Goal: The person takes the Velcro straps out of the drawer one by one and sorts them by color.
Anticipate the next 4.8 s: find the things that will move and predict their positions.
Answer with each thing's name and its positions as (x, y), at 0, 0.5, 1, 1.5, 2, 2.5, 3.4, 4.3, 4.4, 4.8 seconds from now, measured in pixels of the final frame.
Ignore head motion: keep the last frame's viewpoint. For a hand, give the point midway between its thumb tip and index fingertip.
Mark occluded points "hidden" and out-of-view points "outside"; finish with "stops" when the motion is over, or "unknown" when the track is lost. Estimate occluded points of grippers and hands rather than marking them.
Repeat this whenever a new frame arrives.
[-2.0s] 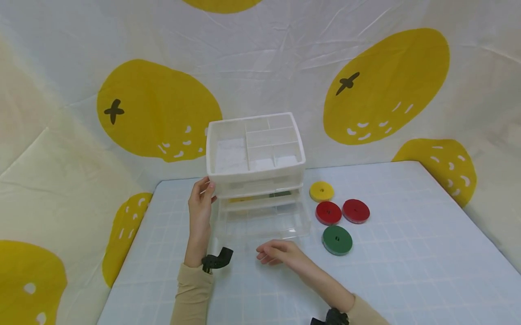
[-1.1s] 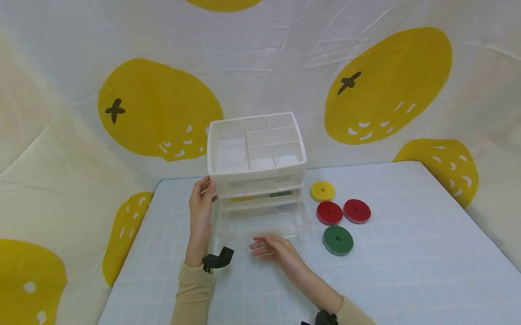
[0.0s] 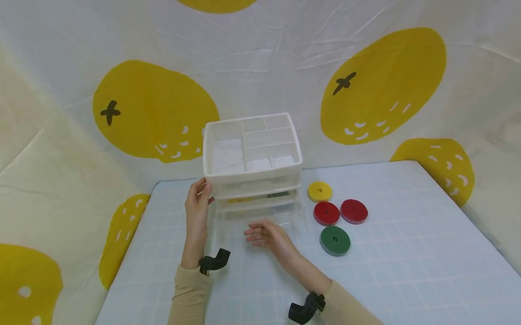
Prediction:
clear plastic drawer: (259, 215) (258, 207) (258, 201) stops
right hand: (253, 225) (253, 215) (251, 207) (251, 204) (251, 202) (253, 211) (258, 217) (259, 213) (259, 214) (259, 219)

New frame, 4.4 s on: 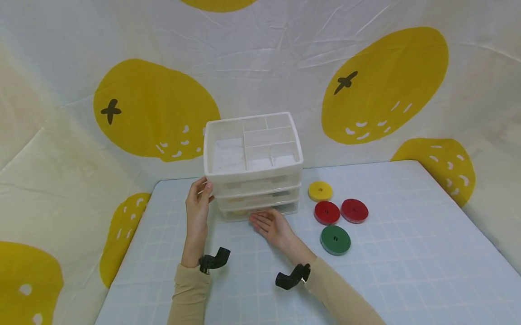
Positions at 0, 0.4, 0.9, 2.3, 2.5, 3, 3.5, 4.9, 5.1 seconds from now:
clear plastic drawer: (260, 210) (260, 212) (260, 217) (262, 227) stops
green Velcro strap roll: (281, 200) (281, 200) (281, 200) (281, 200) (281, 200) (281, 200) (281, 200) (281, 228) (281, 228)
right hand: (260, 213) (260, 218) (261, 225) (264, 245) (264, 246) (264, 251) (262, 267) (281, 231) (282, 230)

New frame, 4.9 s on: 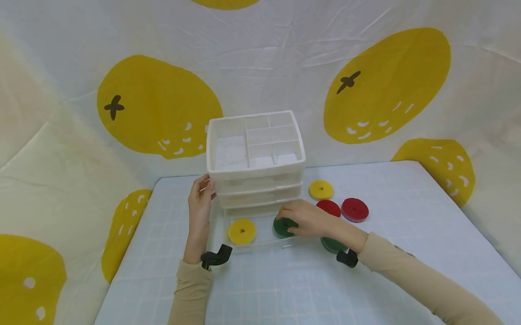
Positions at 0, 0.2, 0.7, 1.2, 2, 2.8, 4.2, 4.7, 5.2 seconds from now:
green Velcro strap roll: (286, 225) (285, 225) (285, 225) (284, 225) (282, 221) (292, 219) (343, 229) (363, 235) (368, 234)
right hand: (282, 229) (283, 228) (282, 230) (281, 231) (276, 227) (287, 224) (339, 234) (360, 239) (365, 237)

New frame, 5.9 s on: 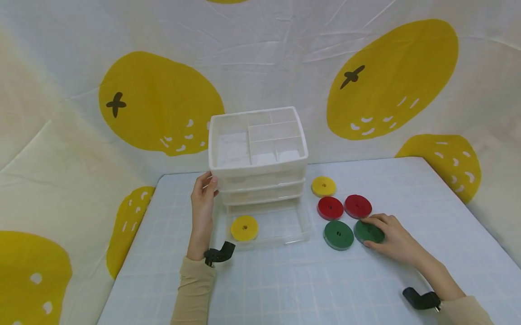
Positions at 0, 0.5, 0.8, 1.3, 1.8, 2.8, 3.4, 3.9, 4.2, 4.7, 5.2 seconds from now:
right hand: (366, 235) (366, 232) (364, 226) (350, 224) (329, 224) (281, 220) (259, 225) (250, 227) (243, 231) (237, 232) (236, 234)

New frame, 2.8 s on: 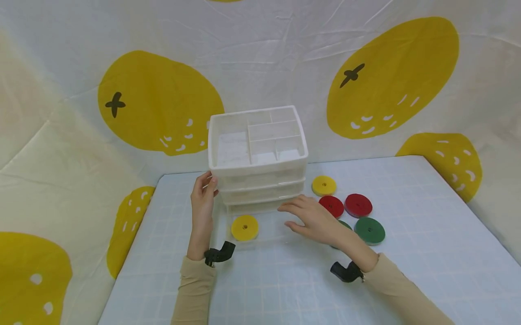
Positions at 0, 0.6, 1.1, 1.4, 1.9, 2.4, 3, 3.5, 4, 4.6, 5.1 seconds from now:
yellow Velcro strap roll: (244, 227) (244, 227) (244, 227) (244, 228) (243, 228) (241, 228) (241, 228) (244, 227) (254, 225) (267, 223) (277, 222)
right hand: (281, 220) (259, 225) (250, 227) (243, 230) (237, 231) (236, 233) (236, 234) (238, 232) (248, 228) (261, 227) (270, 228)

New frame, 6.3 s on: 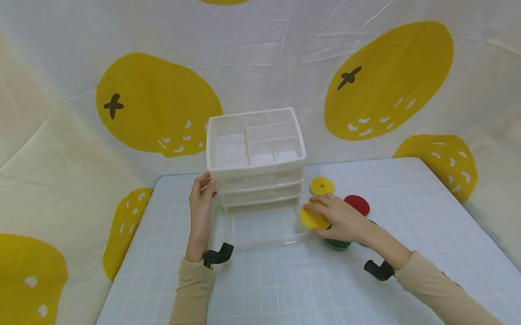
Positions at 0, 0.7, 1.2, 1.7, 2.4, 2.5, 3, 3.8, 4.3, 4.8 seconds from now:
yellow Velcro strap roll: (314, 217) (331, 204) (337, 194) (342, 187) (346, 183) stops
right hand: (309, 221) (327, 207) (333, 198) (339, 189) (342, 183) (342, 184) (342, 185) (342, 185) (340, 187) (333, 196)

